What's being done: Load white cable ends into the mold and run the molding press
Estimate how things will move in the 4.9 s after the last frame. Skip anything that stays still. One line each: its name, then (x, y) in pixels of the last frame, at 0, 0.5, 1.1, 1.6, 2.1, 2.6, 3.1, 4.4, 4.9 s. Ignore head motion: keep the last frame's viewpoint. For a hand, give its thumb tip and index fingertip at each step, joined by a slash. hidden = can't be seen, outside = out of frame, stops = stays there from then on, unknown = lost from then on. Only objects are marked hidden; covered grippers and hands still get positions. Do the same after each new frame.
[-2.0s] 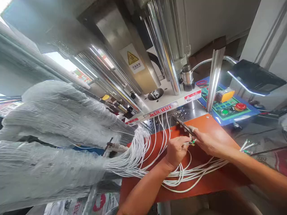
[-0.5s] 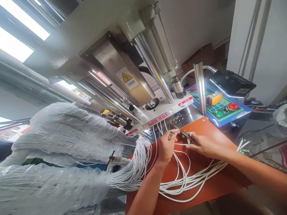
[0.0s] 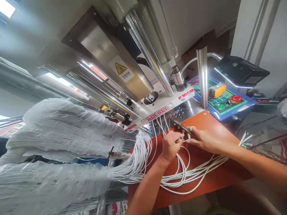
bunch of white cables with connector ends: (181, 161) (182, 162) (182, 162) (182, 162) (177, 155) (176, 152) (176, 154) (178, 159) (177, 155)
left hand: (179, 138)/(185, 136) (181, 140)/(186, 137) (182, 140)/(186, 136) (179, 138)/(185, 135) (170, 128)/(175, 126) (171, 127)/(173, 123) (176, 130)/(177, 126) (179, 131)/(182, 130) (171, 127)/(170, 127)

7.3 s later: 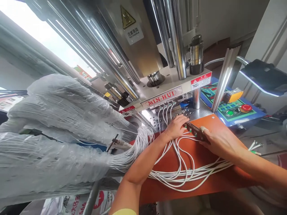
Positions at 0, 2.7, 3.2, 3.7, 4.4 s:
metal mold insert bar: (167, 105) hidden hidden (196, 115) (198, 119)
bunch of white cables with connector ends: (165, 116) (163, 114) (177, 128) (119, 126) hidden
left hand: (186, 128)/(190, 119) (166, 111)/(166, 112) (183, 121)/(183, 129) (113, 119)/(113, 123) (190, 134)/(193, 124)

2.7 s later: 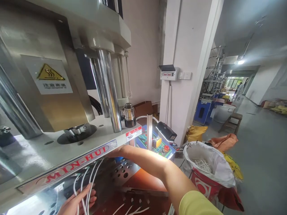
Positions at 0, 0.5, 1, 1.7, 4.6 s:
metal mold insert bar: hidden (140, 210) (140, 210) (140, 205) (91, 175)
metal mold insert bar: hidden hidden (136, 175) (133, 180) (133, 180)
bunch of white cables with connector ends: (132, 210) (132, 210) (132, 210) outside outside
bunch of white cables with connector ends: (84, 194) (110, 213) hidden hidden hidden
left hand: (93, 185)/(91, 187) (118, 194)/(119, 210) unknown

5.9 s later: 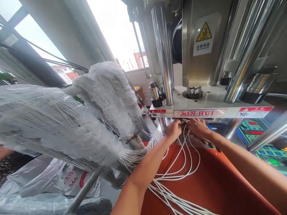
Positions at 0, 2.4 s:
left hand: (179, 126)/(182, 123) (196, 129)/(195, 124)

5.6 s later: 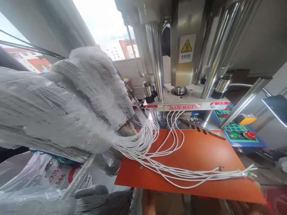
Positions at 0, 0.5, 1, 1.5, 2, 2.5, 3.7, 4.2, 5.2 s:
metal mold insert bar: (202, 128) (202, 128) (202, 128) (202, 128) (202, 128) (202, 128) (202, 128) (200, 127) (199, 144)
bundle of white cables with green tips: (215, 176) (215, 176) (215, 176) (199, 178) (204, 178) (203, 204) (196, 187) (192, 184) (182, 198)

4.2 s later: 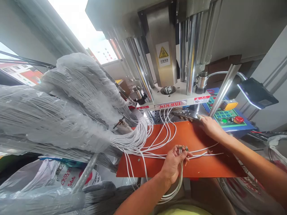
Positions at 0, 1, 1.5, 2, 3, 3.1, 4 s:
metal mold insert bar: (191, 118) (190, 133) (191, 134) (191, 132) (189, 132) stops
bundle of white cables with green tips: (181, 167) (170, 180) (172, 185) (170, 178) (171, 171) stops
left hand: (187, 150)/(183, 150) (185, 149)/(187, 148) (190, 150)/(190, 148) (189, 151)/(193, 148) (190, 144)/(190, 144) (189, 142)/(189, 143) (184, 142)/(187, 141)
right hand: (201, 123)/(198, 118) (198, 147)/(190, 137) (197, 146)/(191, 139) (197, 145)/(190, 137) (194, 146)/(190, 138) (192, 146)/(189, 138) (192, 145)/(191, 140)

